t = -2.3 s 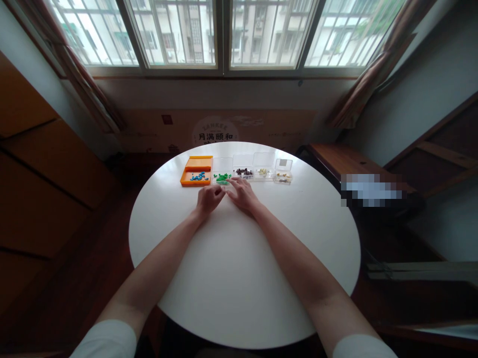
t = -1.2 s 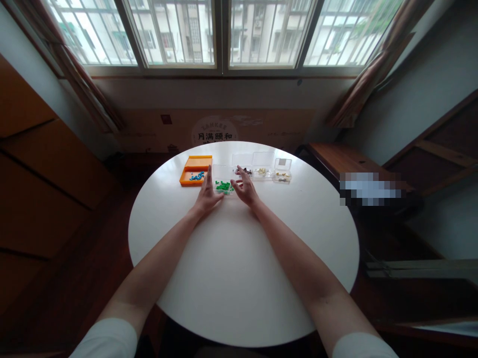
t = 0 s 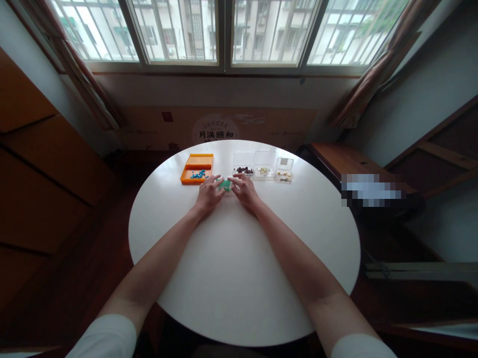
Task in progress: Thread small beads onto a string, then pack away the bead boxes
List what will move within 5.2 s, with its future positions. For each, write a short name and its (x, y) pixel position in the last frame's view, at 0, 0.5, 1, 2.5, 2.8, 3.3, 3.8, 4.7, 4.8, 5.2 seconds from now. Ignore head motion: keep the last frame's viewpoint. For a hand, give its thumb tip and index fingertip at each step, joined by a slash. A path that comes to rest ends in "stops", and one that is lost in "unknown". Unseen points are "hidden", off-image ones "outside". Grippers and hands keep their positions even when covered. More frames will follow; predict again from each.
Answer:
clear box of green beads: (226, 185) (225, 185) (225, 184) (231, 190) stops
clear box of dark beads: (243, 169) (243, 169) (241, 169) (240, 174) (230, 178) (229, 184) stops
clear box of pale yellow beads: (264, 170) (264, 170) hidden hidden hidden (264, 169) (260, 180) (261, 190) stops
left hand: (223, 188)/(225, 179) (223, 184)/(223, 180) (222, 185)/(221, 179) (233, 197)/(226, 172) (231, 195)/(215, 165) (230, 191)/(227, 172) (231, 191)/(229, 177) stops
right hand: (232, 185)/(227, 179) (231, 181)/(226, 178) (241, 164)/(242, 153) (240, 179)/(238, 169) (229, 185)/(227, 169) (256, 163)/(259, 147) (262, 171)/(261, 161) (254, 192)/(255, 180) (253, 197)/(254, 181) (254, 196)/(254, 181)

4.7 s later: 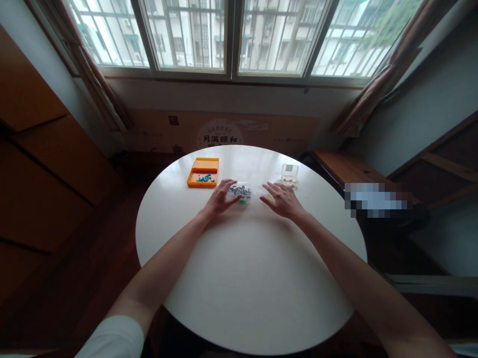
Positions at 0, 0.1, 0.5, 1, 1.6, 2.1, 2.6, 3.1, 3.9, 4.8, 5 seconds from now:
clear box of pale yellow beads: (270, 196) (269, 196) (269, 195) (260, 177) (244, 188) (244, 187) (243, 189) (243, 187) (237, 189) (245, 187) (245, 187)
small clear box of beige beads: (288, 180) (288, 180) (288, 180) (288, 180) (288, 179) (288, 178) (291, 184) (276, 184) (243, 183) (247, 182) (247, 182)
left hand: (240, 196)/(238, 182) (241, 196)/(237, 182) (240, 197)/(237, 183) (243, 204)/(234, 177) (242, 200)/(241, 182) (241, 199)/(242, 183) (242, 200)/(242, 183) (243, 200)/(240, 185) (240, 200)/(229, 171) (197, 164)/(188, 160) (197, 167)/(189, 165)
right hand: (262, 198)/(263, 186) (261, 203)/(262, 187) (262, 202)/(261, 187) (256, 185)/(255, 167) (268, 167)/(271, 154) (290, 175)/(290, 164) (292, 181)/(290, 178) unknown

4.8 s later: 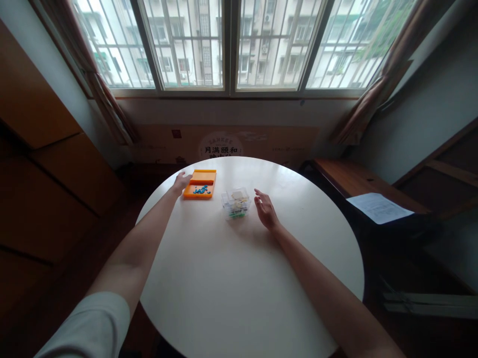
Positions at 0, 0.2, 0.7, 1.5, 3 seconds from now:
orange bead box: (200, 186) (200, 186) (204, 188) (209, 192) (201, 206)
left hand: (193, 177)/(186, 173) (193, 179)/(186, 177) (196, 185)/(187, 182) (207, 198)/(208, 181) (199, 219)/(199, 198)
right hand: (257, 198)/(254, 190) (256, 198)/(253, 190) (257, 197)/(254, 189) (254, 198)/(252, 191) (242, 216)/(242, 184)

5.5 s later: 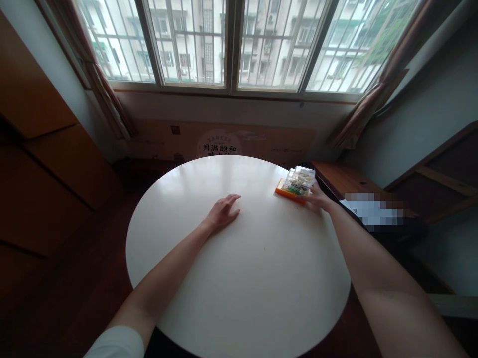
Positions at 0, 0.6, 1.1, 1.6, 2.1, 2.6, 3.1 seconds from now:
left hand: (238, 211)/(242, 197) (237, 205)/(239, 199) (226, 214)/(221, 195) (226, 215)/(222, 199) unknown

